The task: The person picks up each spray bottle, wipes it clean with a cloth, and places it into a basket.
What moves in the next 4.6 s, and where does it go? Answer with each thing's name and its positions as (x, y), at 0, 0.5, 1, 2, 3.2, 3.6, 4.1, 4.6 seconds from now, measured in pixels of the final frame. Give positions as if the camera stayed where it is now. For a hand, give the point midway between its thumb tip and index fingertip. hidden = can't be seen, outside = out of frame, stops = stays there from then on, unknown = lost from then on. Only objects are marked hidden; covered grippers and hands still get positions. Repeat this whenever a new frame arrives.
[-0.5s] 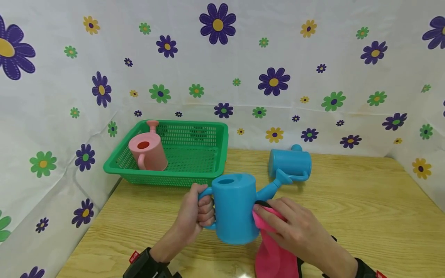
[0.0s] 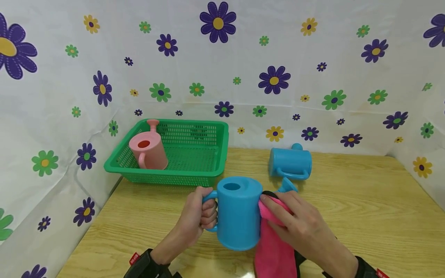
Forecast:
blue watering can: (239, 213) (240, 214) (237, 209) (226, 195) (236, 208) (237, 209) (236, 206) (235, 200)
pink and black cloth: (275, 244) (276, 243) (273, 246) (272, 252) (278, 225) (278, 225) (276, 230) (273, 233)
left hand: (201, 195) (203, 195) (199, 192) (186, 184) (195, 194) (196, 195) (196, 194) (197, 191)
right hand: (252, 206) (257, 205) (252, 212) (247, 222) (269, 190) (266, 191) (256, 201) (252, 208)

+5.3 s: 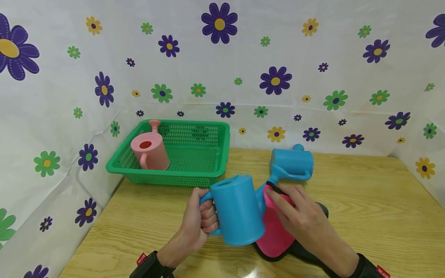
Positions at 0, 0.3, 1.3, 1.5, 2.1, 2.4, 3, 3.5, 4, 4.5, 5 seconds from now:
blue watering can: (238, 211) (237, 213) (236, 213) (236, 211) (231, 185) (234, 186) (235, 185) (234, 186) (234, 188) stops
pink and black cloth: (279, 231) (279, 229) (279, 227) (278, 231) (270, 231) (266, 232) (264, 241) (263, 243) (265, 238) (267, 233) (267, 233)
right hand: (260, 197) (263, 194) (265, 194) (260, 199) (259, 199) (256, 199) (241, 219) (240, 222) (247, 207) (257, 198) (257, 198)

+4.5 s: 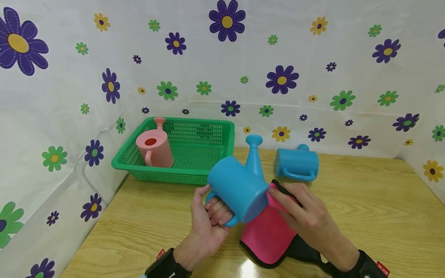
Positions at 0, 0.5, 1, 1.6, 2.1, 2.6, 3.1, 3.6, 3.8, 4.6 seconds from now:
blue watering can: (238, 189) (238, 190) (239, 191) (241, 186) (243, 179) (245, 176) (243, 178) (244, 179) (243, 179) (242, 175)
pink and black cloth: (273, 232) (273, 232) (273, 233) (269, 237) (266, 242) (270, 235) (274, 229) (274, 226) (274, 227) (269, 234)
left hand: (202, 195) (202, 195) (203, 196) (205, 194) (206, 187) stops
right hand: (262, 197) (262, 197) (260, 199) (251, 210) (243, 222) (250, 209) (263, 192) (265, 190) (264, 192) (249, 212)

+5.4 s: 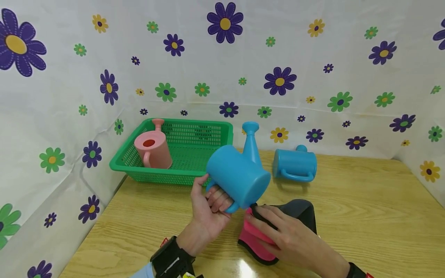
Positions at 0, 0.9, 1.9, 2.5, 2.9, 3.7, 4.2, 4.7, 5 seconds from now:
blue watering can: (238, 175) (250, 186) (271, 222) (274, 228) (265, 218) (257, 206) (268, 220) (272, 227) (272, 227)
pink and black cloth: (264, 238) (346, 173) (308, 192) (307, 193) (301, 193) (296, 192) (298, 194) (301, 206) (302, 208)
left hand: (202, 184) (221, 194) (244, 236) (246, 243) (241, 236) (235, 228) (238, 238) (240, 247) (240, 246)
right hand: (244, 226) (340, 163) (257, 191) (258, 195) (257, 213) (259, 223) (259, 208) (265, 193) (267, 190)

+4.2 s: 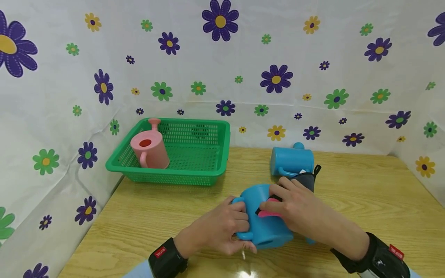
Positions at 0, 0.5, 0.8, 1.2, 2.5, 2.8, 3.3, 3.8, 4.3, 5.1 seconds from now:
blue watering can: (266, 219) (270, 225) (270, 225) (269, 224) (253, 206) (255, 209) (257, 215) (258, 218) (258, 216) (265, 222)
pink and black cloth: (295, 192) (298, 203) (299, 206) (298, 204) (293, 200) (294, 201) (294, 206) (296, 211) (290, 211) (310, 223)
left hand: (236, 237) (238, 245) (238, 244) (237, 243) (230, 228) (230, 227) (224, 225) (225, 227) (225, 225) (227, 229)
right hand: (256, 207) (262, 191) (264, 188) (263, 194) (264, 220) (266, 215) (264, 215) (264, 212) (261, 221) (267, 194)

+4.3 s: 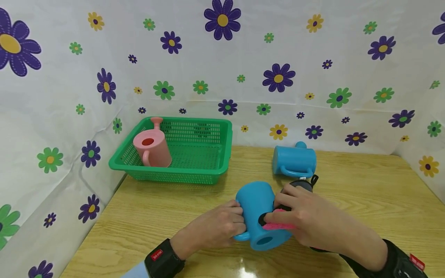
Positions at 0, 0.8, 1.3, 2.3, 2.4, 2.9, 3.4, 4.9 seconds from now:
blue watering can: (260, 215) (267, 221) (267, 219) (260, 211) (259, 209) (262, 220) (267, 227) (264, 224)
pink and black cloth: (292, 210) (312, 223) (311, 221) (290, 213) (290, 214) (304, 224) (308, 220) (306, 228)
left hand: (227, 224) (229, 228) (239, 239) (235, 231) (235, 230) (235, 240) (238, 244) (236, 240)
right hand: (263, 220) (269, 193) (272, 190) (267, 228) (266, 230) (266, 216) (267, 193) (270, 220)

